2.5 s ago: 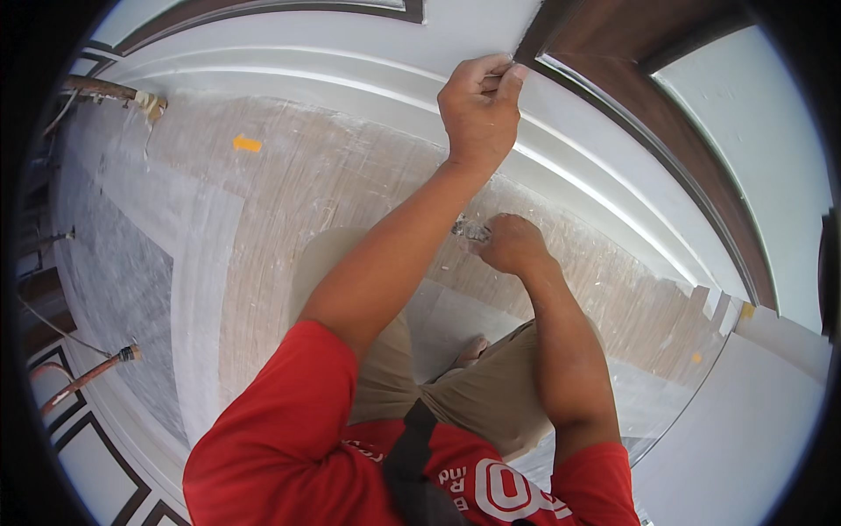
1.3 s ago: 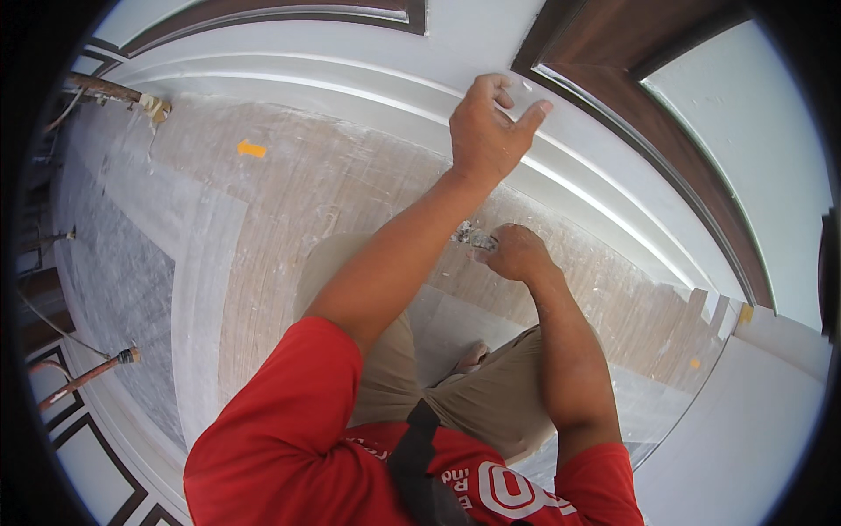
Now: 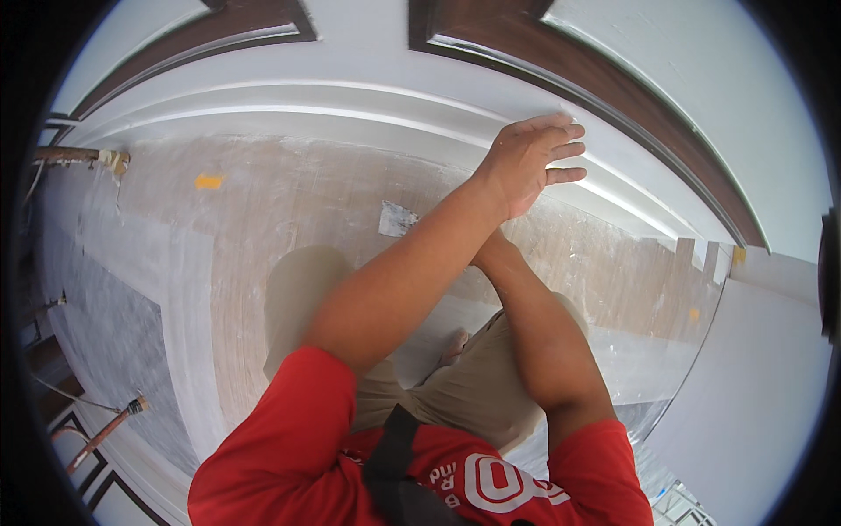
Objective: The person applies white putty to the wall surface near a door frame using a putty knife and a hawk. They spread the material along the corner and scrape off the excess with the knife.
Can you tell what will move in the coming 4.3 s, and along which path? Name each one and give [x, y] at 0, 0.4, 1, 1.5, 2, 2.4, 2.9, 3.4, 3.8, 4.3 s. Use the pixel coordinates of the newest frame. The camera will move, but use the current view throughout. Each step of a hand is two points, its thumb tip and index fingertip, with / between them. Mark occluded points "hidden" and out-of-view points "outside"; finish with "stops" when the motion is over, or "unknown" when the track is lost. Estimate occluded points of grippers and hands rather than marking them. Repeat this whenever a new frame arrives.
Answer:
putty knife with black and yellow handle: [402, 221] [401, 217] [401, 213] [398, 215] [404, 211] [404, 203] [437, 195] [427, 195] [428, 192] [448, 199]
left hand: [569, 132]/[567, 123] [582, 127]/[583, 120] [549, 123]/[548, 114] [580, 126]/[577, 117] [585, 120]/[578, 118] [595, 124]/[582, 122] [452, 57]/[415, 45] [424, 29]/outside [416, 32]/outside [411, 8]/[324, 2]
right hand: [428, 237]/[434, 209] [430, 233]/[435, 202] [429, 233]/[435, 213] [424, 220]/[428, 193] [430, 212]/[434, 191] [430, 207]/[432, 192] [457, 210]/[454, 205] [437, 200]/[444, 199] [431, 188]/[446, 197] [458, 210]/[464, 192]

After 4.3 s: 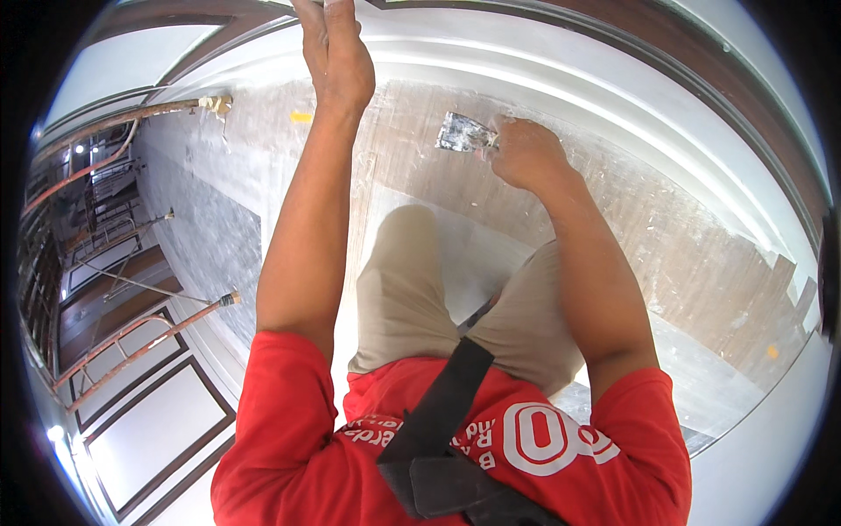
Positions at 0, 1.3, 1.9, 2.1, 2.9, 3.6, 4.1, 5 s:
putty knife with black and yellow handle: [481, 137] [675, 161] [653, 107] [647, 99] [625, 78] [576, 73] [626, 94] [644, 97]
left hand: outside [336, 187]/[317, 193] [342, 191]/[322, 193] stops
right hand: [489, 149]/[503, 130] [705, 158]/[687, 148] [673, 94]/[667, 88] [666, 89]/[663, 84] [638, 72]/[660, 80] [566, 65]/[612, 66] [627, 55]/[666, 69] [655, 68]/[683, 90]

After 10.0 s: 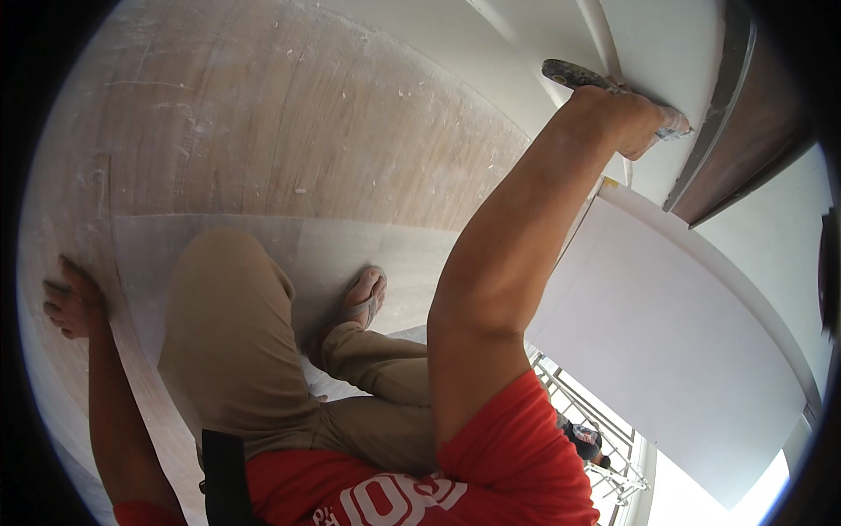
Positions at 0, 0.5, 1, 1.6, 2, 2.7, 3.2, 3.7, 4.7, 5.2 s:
putty knife with black and yellow handle: hidden hidden [585, 61] hidden hidden [566, 31] [610, 92] [603, 76] [574, 62] hidden

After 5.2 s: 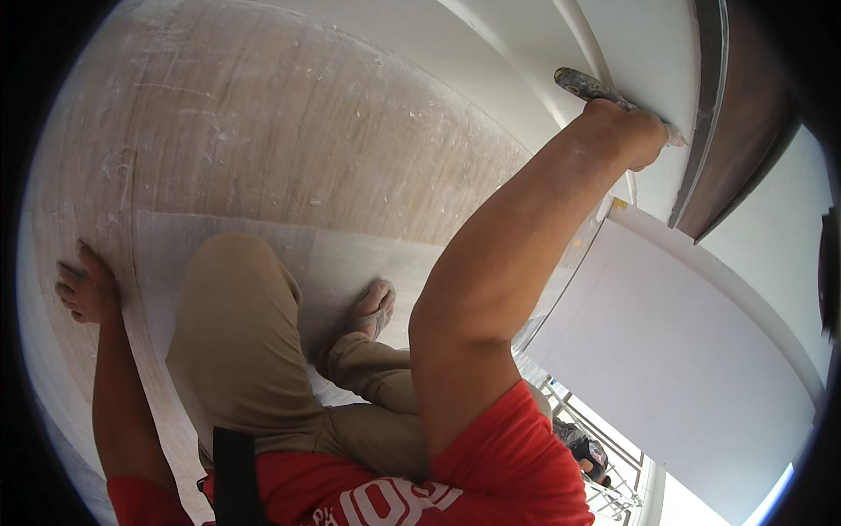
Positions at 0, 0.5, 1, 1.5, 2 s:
putty knife with black and yellow handle: hidden hidden hidden [533, 22] [593, 109]

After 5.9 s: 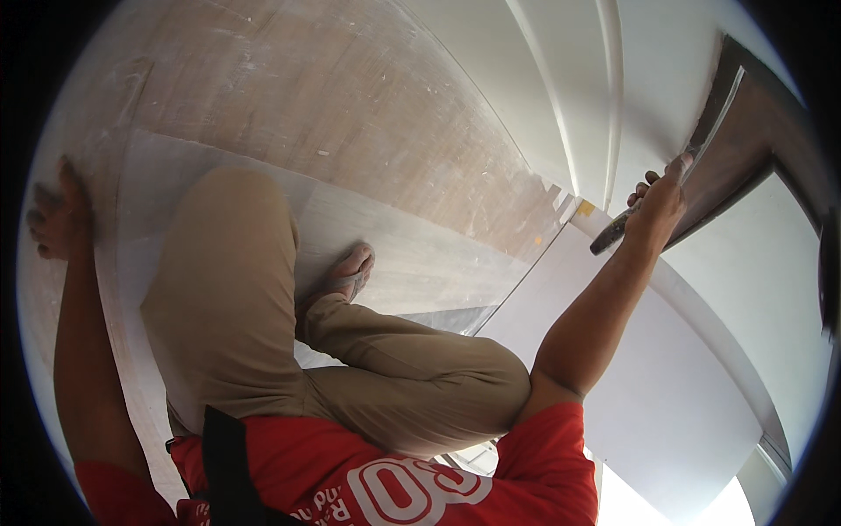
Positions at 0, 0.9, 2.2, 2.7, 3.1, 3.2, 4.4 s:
putty knife with black and yellow handle: [627, 218] [612, 179] [618, 119] [621, 124] [619, 114] [617, 112] [620, 85]
right hand: [685, 157]/[645, 180] [662, 179]/[648, 161] [643, 144]/[649, 145] [650, 157]/[653, 155] [653, 144]/[654, 146] [652, 140]/[653, 143] [666, 119]/[658, 126]

